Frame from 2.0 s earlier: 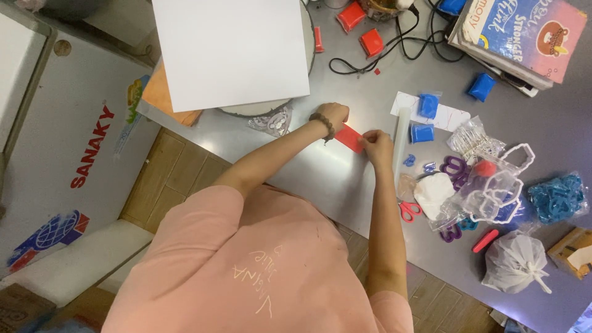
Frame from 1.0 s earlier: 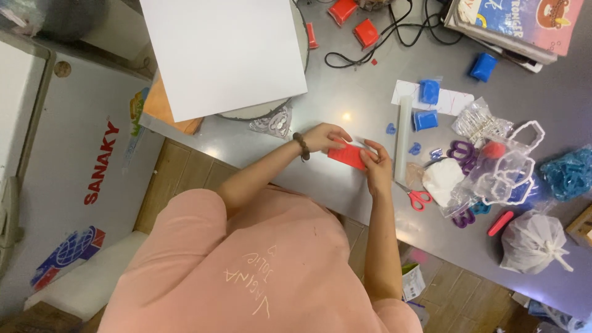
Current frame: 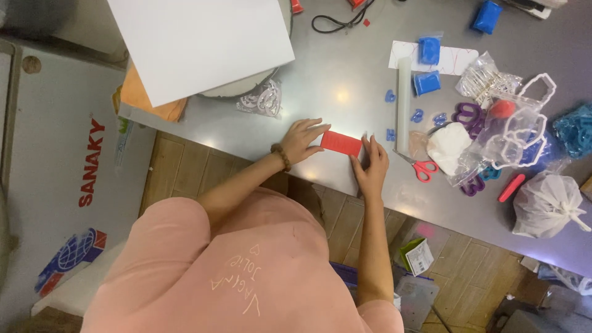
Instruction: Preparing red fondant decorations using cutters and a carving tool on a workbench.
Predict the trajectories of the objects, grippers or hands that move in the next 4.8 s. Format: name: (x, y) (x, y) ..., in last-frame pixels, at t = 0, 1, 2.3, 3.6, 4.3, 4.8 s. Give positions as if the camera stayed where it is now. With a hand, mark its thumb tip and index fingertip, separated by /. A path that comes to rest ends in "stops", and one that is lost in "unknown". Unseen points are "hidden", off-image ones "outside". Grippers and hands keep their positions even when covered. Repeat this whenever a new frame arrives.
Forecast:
left hand: (321, 149)/(329, 125) (328, 129)/(341, 110) (319, 132)/(328, 112) (329, 144)/(341, 116) (341, 152)/(353, 116) (334, 150)/(336, 116)
right hand: (356, 155)/(375, 135) (367, 136)/(372, 110) (377, 149)/(387, 128) (361, 155)/(376, 128) (343, 155)/(364, 121) (336, 151)/(357, 116)

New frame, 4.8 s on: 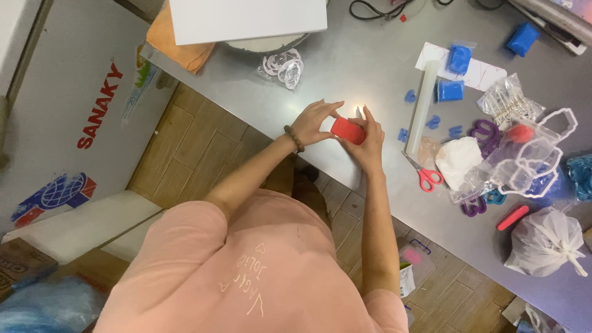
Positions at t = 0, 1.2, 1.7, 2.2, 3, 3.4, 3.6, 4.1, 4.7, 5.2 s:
left hand: (335, 138)/(343, 101) (324, 124)/(338, 102) (327, 120)/(340, 98) (331, 118)/(344, 101) (326, 127)/(340, 107) (326, 126)/(342, 106) (322, 130)/(336, 107) (321, 137)/(329, 112) (317, 126)/(341, 108) (337, 130)/(356, 114)
right hand: (336, 139)/(364, 106) (360, 130)/(368, 102) (362, 129)/(366, 102) (362, 129)/(364, 102) (353, 138)/(358, 114) (354, 137)/(360, 113) (355, 137)/(361, 113) (355, 137)/(361, 114) (371, 145)/(373, 124) (373, 162)/(378, 141)

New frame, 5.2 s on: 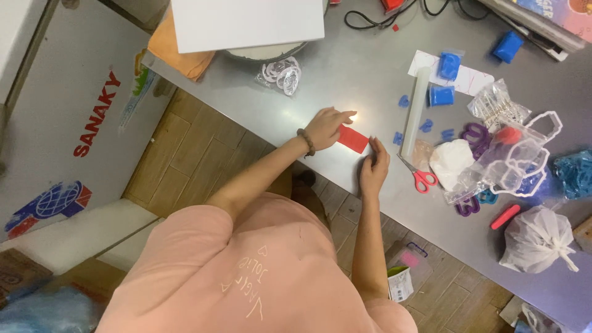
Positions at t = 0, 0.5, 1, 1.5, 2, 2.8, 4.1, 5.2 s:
left hand: (335, 128)/(354, 111) (362, 139)/(377, 136) (363, 165)/(382, 165) (332, 232)/(344, 233) outside outside outside outside
right hand: (371, 158)/(375, 138) (366, 215)/(376, 206) (299, 249)/(308, 247) (259, 269)/(263, 267) outside outside outside outside

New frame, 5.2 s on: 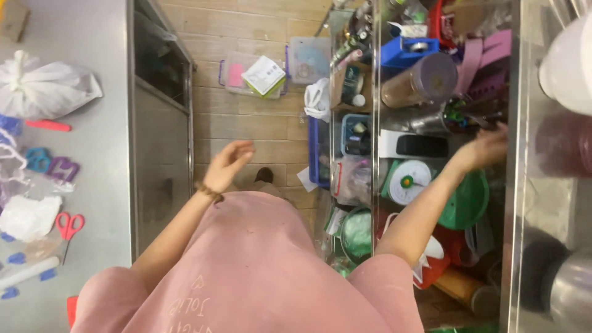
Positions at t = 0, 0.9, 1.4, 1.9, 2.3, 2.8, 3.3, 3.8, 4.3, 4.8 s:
dark-handled metal carving tool: (483, 125) (442, 133) (206, 137) (32, 192) (27, 254) (30, 265) (41, 265) (49, 269) (54, 262) (54, 260)
left hand: (250, 155)/(251, 142) (261, 153)/(266, 144) (182, 159)/(185, 163) (90, 276)/(84, 274) (101, 273)/(66, 290) (96, 271)/(60, 289) (99, 271)/(63, 289) (101, 270)/(64, 289) (102, 267)/(63, 288) (104, 255)/(62, 277)
right hand: (500, 123)/(495, 120) (485, 132)/(475, 132) (204, 127)/(199, 133) (22, 192)/(27, 189) (28, 262)/(28, 256) (34, 273)/(31, 270) (46, 272)/(44, 270) (50, 277)/(51, 274) (54, 272)/(58, 267) (55, 271)/(59, 265)

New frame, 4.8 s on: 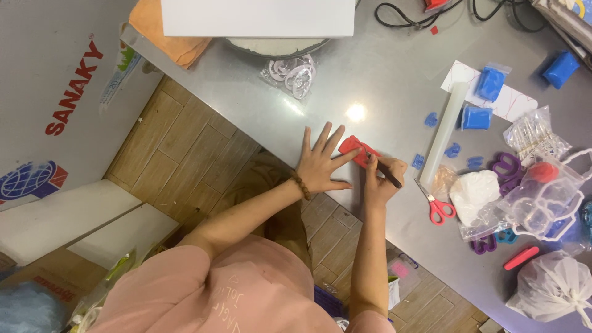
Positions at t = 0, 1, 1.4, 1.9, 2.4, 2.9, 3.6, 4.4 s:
dark-handled metal carving tool: (382, 167) (395, 172) (399, 177) (404, 182) (405, 186) (395, 188) (383, 193) (406, 208)
left hand: (350, 188)/(360, 149) (351, 188)/(360, 149) (352, 189)/(361, 150) (352, 188)/(361, 149) (352, 187)/(361, 148) (363, 182)/(379, 153) (365, 172)/(387, 153) (361, 172)/(382, 145)
right hand: (371, 155)/(374, 162) (382, 159)/(387, 166) (387, 164)/(391, 172) (393, 169)/(396, 177) (399, 174)/(400, 182) (395, 176)/(392, 184) (387, 182)/(383, 187) (399, 201)/(406, 201)

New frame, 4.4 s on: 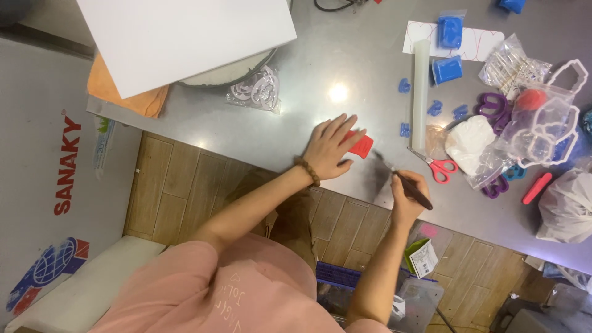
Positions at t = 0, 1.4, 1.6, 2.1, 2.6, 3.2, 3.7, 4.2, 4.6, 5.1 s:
dark-handled metal carving tool: (403, 181) (403, 157) (405, 152) (388, 162) (405, 150) (416, 115) (414, 151) (358, 169) (356, 170) (362, 172)
thin red fondant strip: hidden hidden hidden hidden hidden (374, 125) (320, 61) (319, 72) stops
left hand: (350, 159)/(362, 128) (360, 164)/(373, 135) (360, 164)/(373, 136) (362, 136)/(375, 119) (347, 119)/(351, 112) (370, 121)/(370, 116) (308, 82)/(318, 55) (317, 141)/(324, 126) (317, 141)/(326, 128) (320, 148)/(341, 134)
right hand: (395, 176)/(402, 174) (392, 157)/(397, 153) (395, 153)/(399, 149) (363, 156)/(380, 154) (381, 146)/(394, 148) (387, 119)/(404, 116) (396, 144)/(398, 133) (352, 166)/(356, 162) (350, 166)/(354, 161) (354, 169)/(358, 163)

